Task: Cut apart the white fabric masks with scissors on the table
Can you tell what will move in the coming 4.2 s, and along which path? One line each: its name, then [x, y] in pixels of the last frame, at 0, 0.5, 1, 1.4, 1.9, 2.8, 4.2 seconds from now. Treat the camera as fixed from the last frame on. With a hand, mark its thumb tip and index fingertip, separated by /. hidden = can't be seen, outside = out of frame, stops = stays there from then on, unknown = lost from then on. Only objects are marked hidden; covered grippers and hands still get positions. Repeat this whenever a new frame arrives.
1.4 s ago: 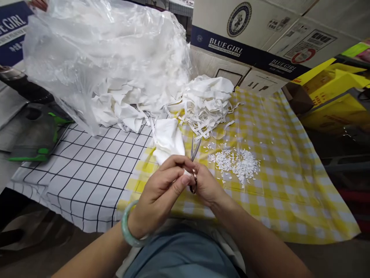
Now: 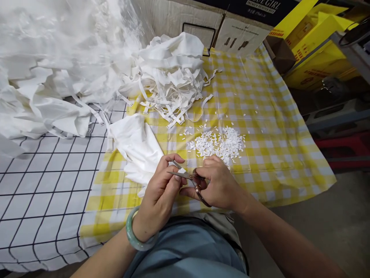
metal scissors: [193, 179] [211, 174] [185, 174] [171, 154] [170, 153] [117, 150] [188, 176]
white fabric mask: [136, 147] [153, 145] [148, 155] [145, 157] [142, 163] [122, 197] [132, 172]
left hand: [179, 173]/[187, 186] [204, 161]/[207, 176] [115, 155]/[124, 154] [135, 164]/[139, 168] [120, 165]/[128, 161] [63, 210]/[99, 220] [171, 171]/[179, 184]
right hand: [182, 189]/[201, 188] [202, 177]/[219, 186] [172, 177]/[179, 169] [168, 162]/[169, 161] [161, 164]/[162, 160] [104, 173]/[117, 167] [175, 189]/[197, 185]

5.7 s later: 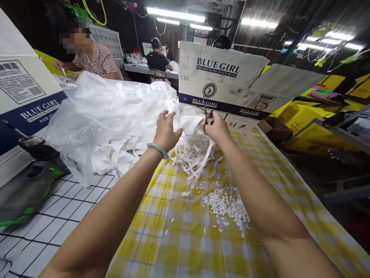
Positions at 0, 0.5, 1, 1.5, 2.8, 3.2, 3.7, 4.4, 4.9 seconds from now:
metal scissors: [206, 117] [184, 179] [178, 176] [185, 237] [194, 222] [197, 233] [197, 232] [228, 226] [210, 217]
white fabric mask: [191, 126] [189, 134] [189, 134] hidden hidden hidden hidden hidden hidden
white fabric mask: hidden hidden [140, 144] [149, 194] [161, 199] [165, 202] [165, 202] [175, 207] [173, 219]
left hand: [186, 131]/[182, 120] [162, 167]/[160, 169] [151, 183]/[150, 190] [165, 227]/[172, 228] [178, 214]/[183, 228] [184, 219]/[188, 232] [185, 221]/[193, 230] [211, 213]/[215, 227] [160, 197]/[159, 192]
right hand: [203, 127]/[207, 123] [178, 186]/[185, 189] [163, 185]/[171, 185] [170, 248]/[181, 241] [185, 237]/[199, 231] [190, 252]/[207, 248] [191, 251]/[209, 249] [219, 235]/[232, 246] [192, 228]/[201, 223]

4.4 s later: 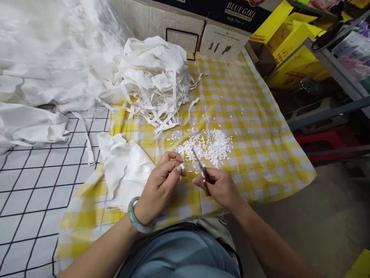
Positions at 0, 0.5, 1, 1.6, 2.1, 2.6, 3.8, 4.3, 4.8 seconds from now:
metal scissors: [202, 170] [181, 168] [125, 142] [113, 159] [121, 172] [147, 135] [126, 158] [148, 188] [148, 200]
white fabric mask: [127, 170] [134, 179] [100, 211] [96, 222] [93, 226] [93, 203] [66, 202] [104, 216] [125, 196]
left hand: [181, 165]/[186, 176] [108, 161]/[105, 155] [3, 205]/[29, 206] [32, 244]/[66, 239] outside outside [78, 220]/[106, 213] [85, 205]/[108, 222] [117, 199]/[126, 220]
right hand: [191, 181]/[206, 185] [158, 185]/[171, 175] [105, 159]/[119, 150] [94, 181]/[103, 172] [121, 180]/[118, 177] [135, 146]/[143, 140] [90, 173]/[116, 162] [118, 229]/[142, 202] [133, 231]/[162, 210]

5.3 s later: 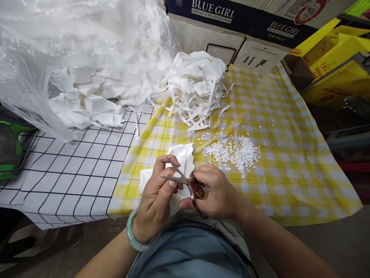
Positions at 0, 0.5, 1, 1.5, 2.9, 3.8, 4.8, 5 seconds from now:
metal scissors: [188, 182] [218, 183] [224, 169] [221, 6] [205, 144] [213, 177] [221, 176] [236, 171]
white fabric mask: [176, 170] [178, 168] [183, 177] [203, 11] [187, 58] hidden hidden hidden
white fabric mask: hidden hidden hidden hidden [143, 147] [165, 151] [173, 152] [170, 152]
left hand: [172, 176]/[179, 193] [212, 171]/[215, 187] [181, 189]/[173, 171] [189, 51]/[191, 32] [172, 176]/[175, 189] [203, 162]/[208, 172] [215, 160]/[216, 173] [220, 168]/[221, 177]
right hand: [178, 201]/[201, 194] [206, 192]/[227, 198] [209, 182]/[216, 164] [212, 49]/[218, 36] [181, 155]/[193, 145] [201, 186]/[217, 187] [211, 178]/[229, 191] [222, 173]/[233, 180]

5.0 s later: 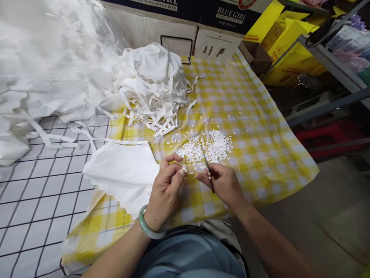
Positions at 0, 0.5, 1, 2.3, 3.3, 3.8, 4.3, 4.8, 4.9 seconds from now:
metal scissors: [209, 171] [175, 161] [129, 151] [164, 183] [180, 181] [215, 174] [140, 66] [152, 83] [130, 101]
white fabric mask: [124, 172] [142, 184] [102, 199] [105, 186] [121, 177] [155, 192] [85, 68] [118, 49] [118, 49]
left hand: [188, 175]/[191, 184] [136, 143]/[141, 141] [78, 192]/[101, 194] [137, 183]/[151, 192] [161, 179]/[172, 188] [155, 180]/[152, 187] [92, 81]/[93, 75] [48, 119]/[36, 113] [33, 120]/[20, 114]
right hand: [195, 177]/[208, 181] [158, 169]/[171, 163] [101, 167]/[117, 154] [150, 205]/[175, 191] [168, 194]/[191, 190] [192, 189]/[201, 168] [127, 72]/[131, 62] [136, 89]/[150, 81] [116, 110]/[130, 101]

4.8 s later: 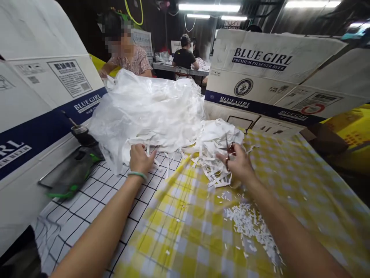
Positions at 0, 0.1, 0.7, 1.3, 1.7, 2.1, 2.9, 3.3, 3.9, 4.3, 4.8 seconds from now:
metal scissors: [228, 152] [211, 159] [185, 177] [199, 239] [204, 211] [190, 205] [215, 206] [228, 222] [218, 225] [212, 242] [222, 263]
white fabric mask: hidden hidden [148, 146] [170, 171] [170, 176] [163, 179] [170, 182] [180, 213] [181, 212] [177, 207] [180, 213]
left hand: [160, 151]/[157, 147] [154, 149]/[150, 144] [158, 158]/[157, 158] [187, 226]/[191, 224] [181, 239]/[189, 233] [172, 253]/[182, 250] outside/[188, 248] outside [204, 260]/[220, 275] [191, 266]/[204, 275] [208, 247]/[214, 267]
right hand: [217, 153]/[226, 150] [202, 162]/[209, 158] [169, 183]/[180, 179] [179, 241]/[194, 235] [186, 221]/[192, 213] [178, 211]/[186, 205] [191, 206]/[198, 205] [205, 224]/[209, 223] [199, 229]/[206, 226] [188, 252]/[195, 249] outside

